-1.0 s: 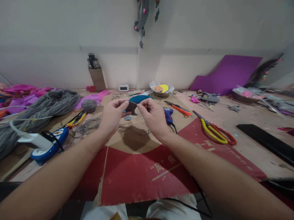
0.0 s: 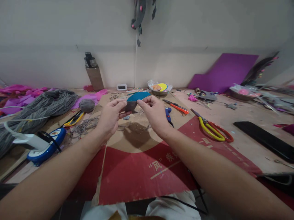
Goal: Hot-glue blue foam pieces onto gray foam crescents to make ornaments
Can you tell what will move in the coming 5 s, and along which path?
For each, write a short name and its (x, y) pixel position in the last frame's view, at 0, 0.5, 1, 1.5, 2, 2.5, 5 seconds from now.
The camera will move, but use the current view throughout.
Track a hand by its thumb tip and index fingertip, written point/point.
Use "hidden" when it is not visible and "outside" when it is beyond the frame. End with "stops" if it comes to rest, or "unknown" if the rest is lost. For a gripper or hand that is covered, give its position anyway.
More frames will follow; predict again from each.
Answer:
blue foam crescent partly wrapped in gray: (133, 101) (132, 102) (132, 102) (133, 101) (132, 100) (133, 100) (121, 97)
blue hot glue gun: (168, 112) (168, 112) (168, 112) (168, 112) (168, 112) (168, 112) (162, 111)
gray yarn strand: (148, 125) (149, 124) (148, 123) (147, 123) (147, 123) (148, 122) (131, 122)
left hand: (128, 102)/(127, 103) (127, 103)/(127, 103) (127, 103)/(128, 102) (127, 100)/(126, 100) (128, 100)/(126, 102) (128, 100)/(128, 102) (120, 98)/(119, 99)
right hand: (138, 100)/(142, 104) (138, 100)/(140, 107) (138, 99)/(141, 106) (138, 99)/(142, 106) (138, 99)/(141, 106) (138, 98)/(141, 105) (163, 112)/(166, 116)

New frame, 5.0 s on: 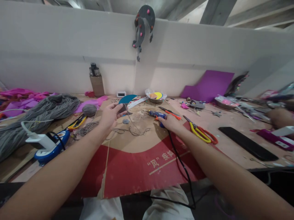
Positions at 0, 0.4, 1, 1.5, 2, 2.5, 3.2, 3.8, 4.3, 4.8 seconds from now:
blue hot glue gun: (159, 116) (155, 114) (147, 109) (146, 110) (147, 110) (146, 111) (149, 110) (153, 106) (158, 110) (165, 115)
gray yarn strand: (133, 125) (133, 123) (133, 122) (134, 123) (134, 123) (134, 123) (135, 123) (133, 121) (133, 121) (146, 127)

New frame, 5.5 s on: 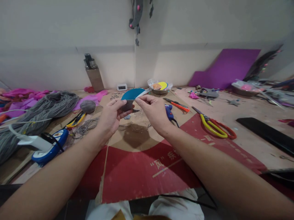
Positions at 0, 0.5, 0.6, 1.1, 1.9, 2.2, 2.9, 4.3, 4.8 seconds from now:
gray yarn strand: (148, 125) (149, 123) (148, 123) (137, 129) (141, 127) (142, 127) (143, 125) (148, 121) (149, 121)
left hand: (127, 101)/(126, 101) (127, 102)/(129, 101) (126, 102)/(129, 102) (131, 103)/(128, 104) (131, 99)/(134, 103) (132, 101)/(135, 105) (128, 98)/(129, 100) (126, 100)/(125, 103) (129, 101)/(127, 106)
right hand: (137, 99)/(136, 103) (135, 100)/(137, 104) (134, 100)/(137, 104) (132, 107)/(130, 109) (137, 103)/(138, 104) (139, 101)/(140, 102) (142, 96)/(141, 96) (143, 87)/(140, 101) (138, 95)/(142, 102)

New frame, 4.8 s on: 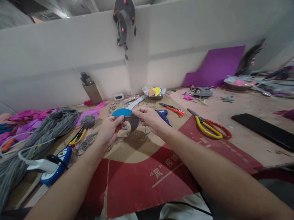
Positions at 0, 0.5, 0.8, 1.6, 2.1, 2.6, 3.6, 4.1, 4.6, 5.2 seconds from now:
blue foam crescent partly wrapped in gray: (129, 116) (124, 114) (118, 112) (101, 108) (95, 106) (105, 105) (113, 110) stops
blue hot glue gun: (162, 114) (162, 114) (162, 114) (162, 114) (162, 114) (159, 115) (136, 106) (131, 112) (132, 112) (134, 110)
gray yarn strand: (145, 133) (145, 134) (132, 132) (136, 140) (134, 149) (133, 148) (132, 148) (135, 150) stops
left hand: (125, 116)/(124, 120) (120, 114)/(119, 117) (113, 112)/(112, 115) (97, 112)/(98, 113) (91, 110)/(92, 111) (103, 110)/(105, 111) (110, 111)/(110, 115) (113, 112)/(113, 114) stops
right hand: (132, 111)/(137, 115) (131, 114)/(134, 118) (133, 120)/(134, 124) (152, 128)/(152, 136) (152, 138)/(150, 141) (160, 121)/(161, 119) (137, 116)/(136, 109) (133, 123)/(129, 115) (132, 123)/(129, 113) (136, 120)/(134, 114)

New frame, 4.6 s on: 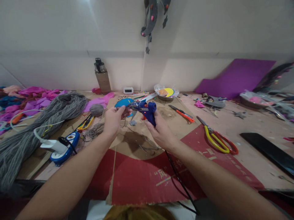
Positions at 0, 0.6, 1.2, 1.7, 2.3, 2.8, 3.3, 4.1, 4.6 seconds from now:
blue hot glue gun: (147, 110) (151, 108) (154, 106) (154, 106) (154, 106) (155, 106) (152, 108) (152, 109) (149, 111)
right hand: (146, 121)/(144, 110) (150, 118)/(148, 112) (152, 117)/(152, 110) (152, 117)/(151, 110) (152, 117)/(151, 111) (152, 117)/(152, 110) (150, 119)/(149, 112) (149, 120)/(149, 110) (147, 122)/(146, 112)

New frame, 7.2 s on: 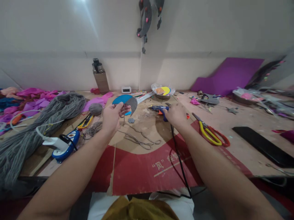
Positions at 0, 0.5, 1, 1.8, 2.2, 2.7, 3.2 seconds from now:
blue foam crescent partly wrapped in gray: (128, 100) (126, 100) (129, 103) (134, 104) stops
blue hot glue gun: (160, 110) (168, 110) stops
gray yarn strand: (139, 142) (142, 138) (144, 134) (150, 132) stops
left hand: (124, 102)/(124, 105) (123, 102)/(124, 104) (128, 105)/(129, 107) (131, 106)/(127, 108) stops

